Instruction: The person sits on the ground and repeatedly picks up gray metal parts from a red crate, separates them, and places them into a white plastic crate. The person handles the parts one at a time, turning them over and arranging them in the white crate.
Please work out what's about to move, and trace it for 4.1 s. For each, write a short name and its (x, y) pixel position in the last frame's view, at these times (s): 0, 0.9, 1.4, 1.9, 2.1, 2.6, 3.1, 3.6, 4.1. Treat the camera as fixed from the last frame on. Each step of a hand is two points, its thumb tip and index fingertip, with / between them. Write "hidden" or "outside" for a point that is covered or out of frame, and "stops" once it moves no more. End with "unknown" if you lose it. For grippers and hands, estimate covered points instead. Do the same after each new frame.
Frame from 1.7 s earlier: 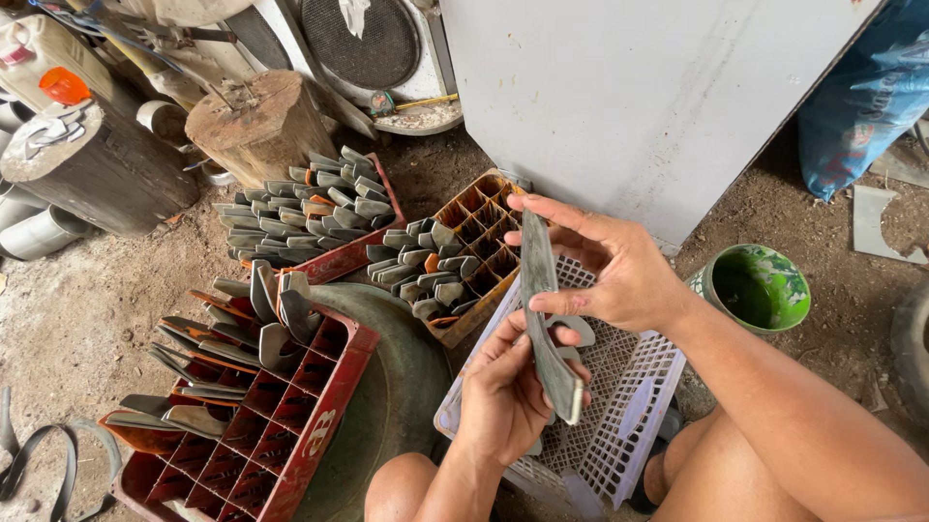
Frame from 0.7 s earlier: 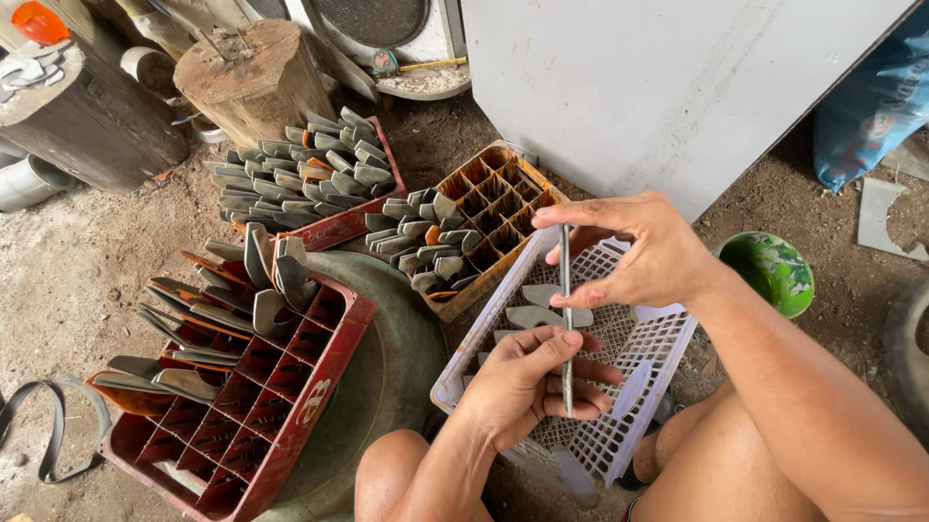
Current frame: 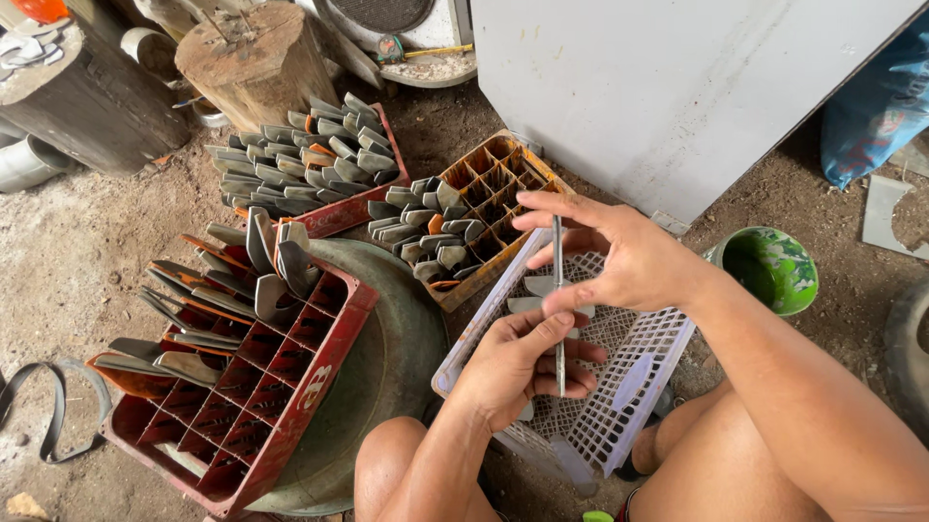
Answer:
curved gray flat part: (559, 307) (565, 286) (548, 297) (525, 312) (528, 312) (506, 277) (331, 313) (284, 339) (461, 290)
curved gray flat part: hidden hidden hidden hidden hidden hidden (300, 293) (370, 226) (565, 260)
left hand: (561, 312)/(583, 323) (589, 373)/(551, 279) (559, 383)/(546, 297) (542, 332)/(538, 293) (542, 331)/(539, 295) (512, 303)/(500, 291) (339, 332)/(345, 299) (284, 347)/(319, 298) (469, 317)/(466, 310)
right hand: (547, 300)/(525, 194) (552, 282)/(522, 203) (529, 290)/(499, 214) (517, 317)/(480, 268) (520, 315)/(487, 267) (487, 272)/(464, 234) (296, 284)/(296, 274) (378, 211)/(403, 202) (572, 201)/(566, 192)

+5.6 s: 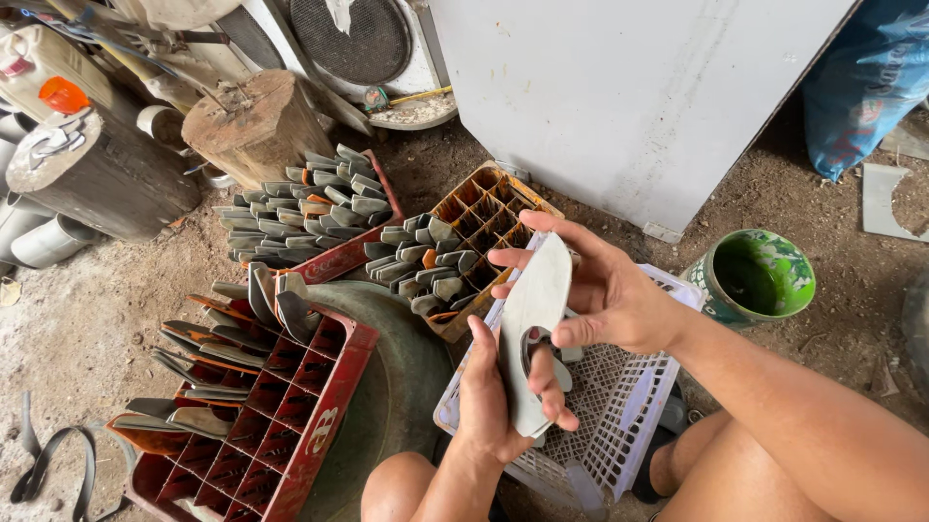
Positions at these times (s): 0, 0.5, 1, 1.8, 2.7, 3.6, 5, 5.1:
curved gray flat part: (528, 331) (538, 334) (545, 336) (532, 314) (534, 350) (499, 328) (507, 326) (510, 325)
curved gray flat part: (534, 322) (544, 334) (551, 336) (537, 314) (538, 350) (502, 325) (511, 325) (515, 325)
left hand: (465, 318)/(552, 326) (542, 340)/(560, 331) (556, 347)/(576, 347) (539, 334)/(547, 325) (521, 319)/(546, 364) (446, 320)/(512, 358) (485, 313)/(520, 346) (485, 309)/(537, 345)
right hand: (561, 332)/(526, 214) (535, 328)/(514, 229) (544, 330)/(514, 244) (526, 277)/(514, 246) (519, 216)/(524, 280) (507, 197)/(498, 260) (485, 229)/(478, 262) (475, 252)/(487, 265)

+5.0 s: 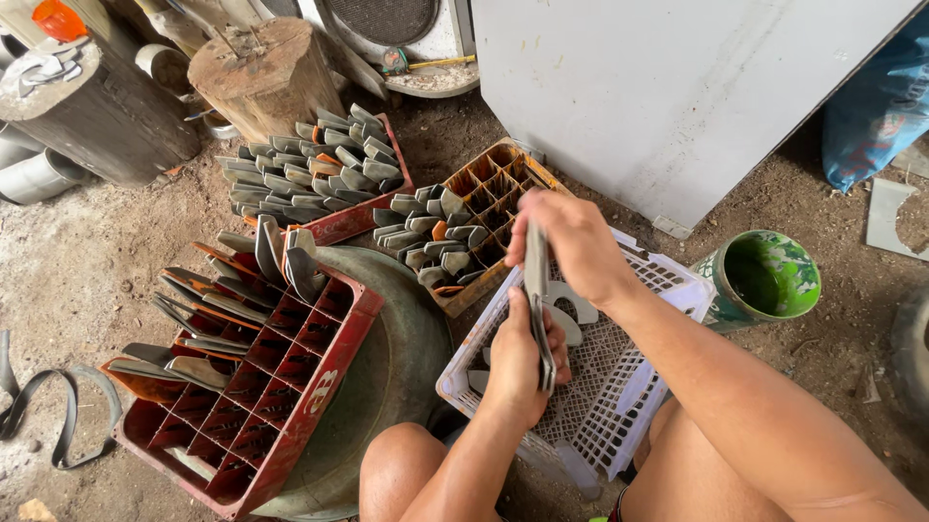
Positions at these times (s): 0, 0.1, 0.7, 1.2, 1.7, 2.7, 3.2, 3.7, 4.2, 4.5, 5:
curved gray flat part: (537, 302) (541, 301) (563, 306) (551, 299) (557, 295) (556, 280) (553, 277) (552, 277) (569, 286) (574, 289) (520, 295)
curved gray flat part: (541, 302) (546, 301) (567, 306) (557, 299) (561, 295) (557, 278) (555, 274) (554, 275) (571, 285) (576, 289) (521, 294)
left hand: (511, 288)/(545, 324) (514, 283)/(563, 323) (578, 342)/(581, 324) (563, 330)/(572, 313) (562, 333)/(579, 341) (515, 357)/(476, 340) (518, 364)/(481, 348) (522, 367)/(484, 348) (524, 368)/(487, 347) (525, 368)/(488, 351) (538, 389)/(502, 376)
right hand: (529, 199)/(514, 234) (513, 223)/(522, 239) (526, 242)/(540, 250) (510, 268)/(519, 273) (568, 320)/(553, 279) (557, 313)/(553, 291) (555, 313)/(549, 293) (552, 315)/(548, 293) (559, 311)/(545, 296) (559, 321)/(550, 296) (588, 368)/(589, 359)

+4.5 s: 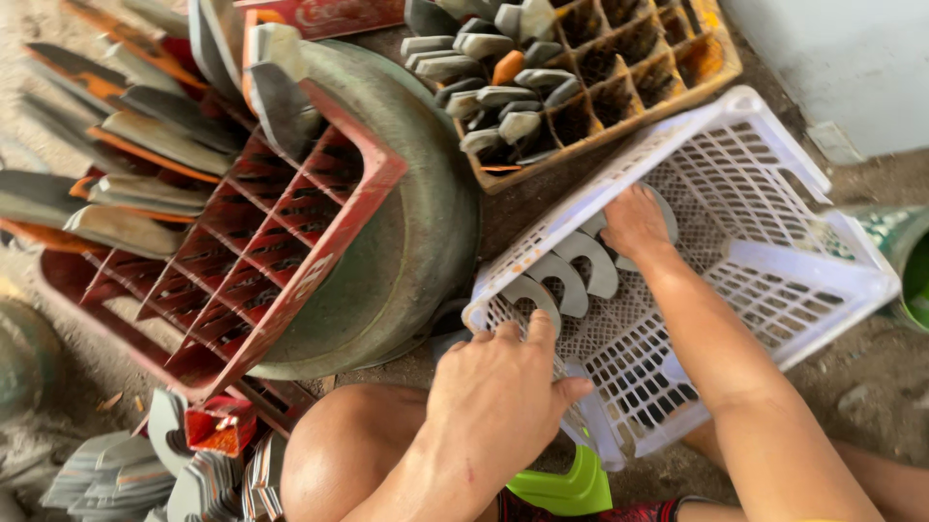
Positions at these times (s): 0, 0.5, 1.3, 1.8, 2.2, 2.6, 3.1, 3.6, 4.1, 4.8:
curved gray flat part: (656, 220) (605, 269) hidden hidden hidden hidden hidden hidden hidden hidden
curved gray flat part: (659, 220) (607, 268) hidden hidden hidden hidden hidden hidden hidden hidden
bunch of curved gray flat parts: hidden (311, 101) (311, 101) (316, 99) (319, 103) (305, 121) (328, 115) (314, 111) (310, 110) (315, 73)
left hand: (586, 386)/(532, 334) (596, 413)/(544, 364) (555, 396)/(528, 384) (557, 386)/(520, 365) (560, 395)/(520, 372) (566, 392)/(526, 358) (573, 395)/(530, 357) (576, 397)/(539, 367) (570, 389)/(541, 365) (569, 390)/(534, 373)
right hand: (608, 234)/(606, 198) (646, 336)/(647, 318) (309, 106)/(346, 43) (313, 71)/(339, 56) (327, 65)/(345, 33) (309, 80)/(316, 45) (320, 80)/(330, 27) (300, 86)/(317, 50) (298, 78)/(321, 67) outside

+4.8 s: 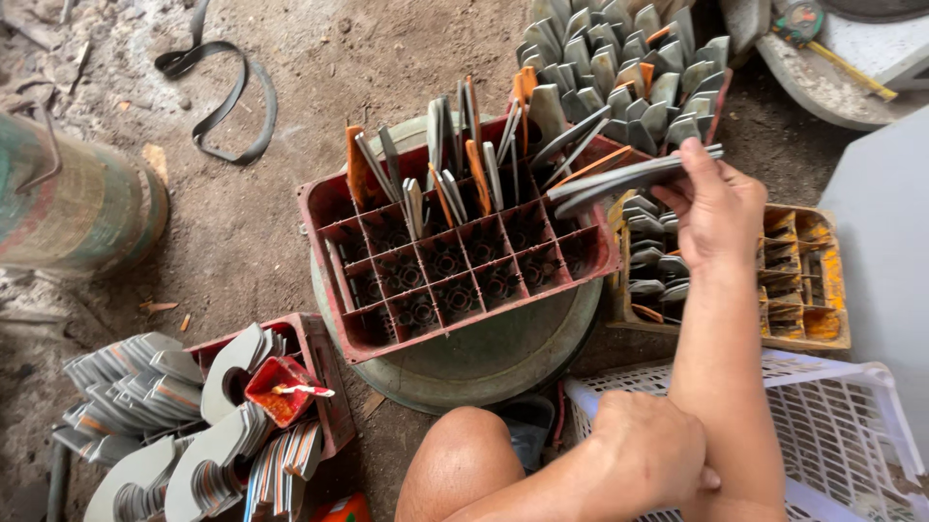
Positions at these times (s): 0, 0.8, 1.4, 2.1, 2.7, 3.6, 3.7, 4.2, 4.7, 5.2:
bunch of curved gray flat parts: (631, 177) (917, 495) (922, 521) (893, 491) (918, 512) (926, 486) (923, 501) (901, 488) outside (927, 514)
left hand: (720, 487)/(669, 463) (887, 492)/(854, 479) (888, 493)/(895, 515) outside/(881, 513) outside (883, 487)/(864, 476) (876, 486)/(877, 487) (849, 449)/(903, 501) (865, 467)/(883, 500) outside/(881, 481)
right hand: (692, 144)/(680, 152) outside outside outside outside outside outside outside outside outside

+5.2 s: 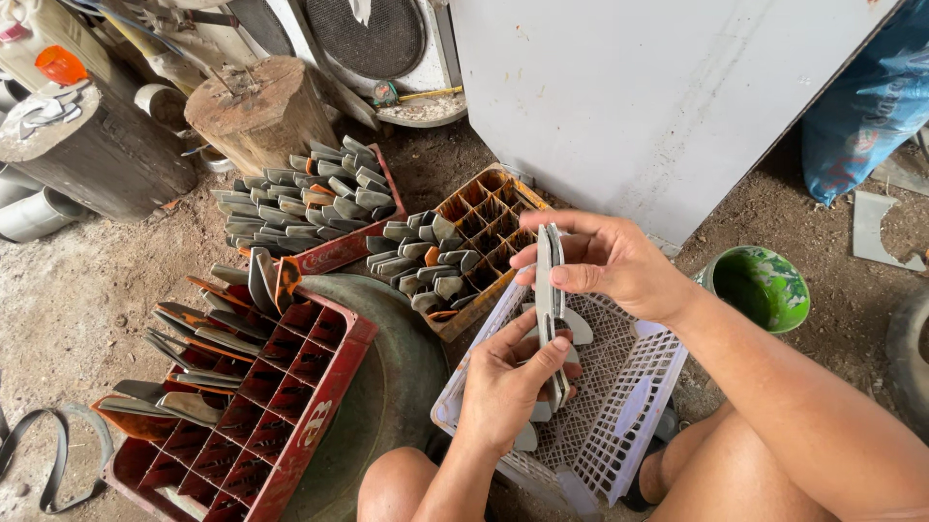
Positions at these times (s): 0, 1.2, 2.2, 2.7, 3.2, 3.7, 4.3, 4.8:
bunch of curved gray flat parts: (550, 312) (544, 329) (558, 331) (546, 316) (543, 314) (542, 338) (544, 316) (550, 311)
left hand: (561, 342)/(554, 308) (541, 327)/(551, 313) (535, 336)/(552, 328) (532, 328)/(525, 305) (541, 328)/(530, 308) (542, 330)/(551, 324) (565, 359)/(559, 333) (567, 351)/(564, 339)
right hand: (553, 276)/(524, 221) (546, 326)/(519, 234) (590, 299)/(553, 222) (570, 314)/(543, 229) (557, 313)/(535, 223) (544, 344)/(520, 233) (569, 324)/(539, 209) (553, 305)/(528, 263)

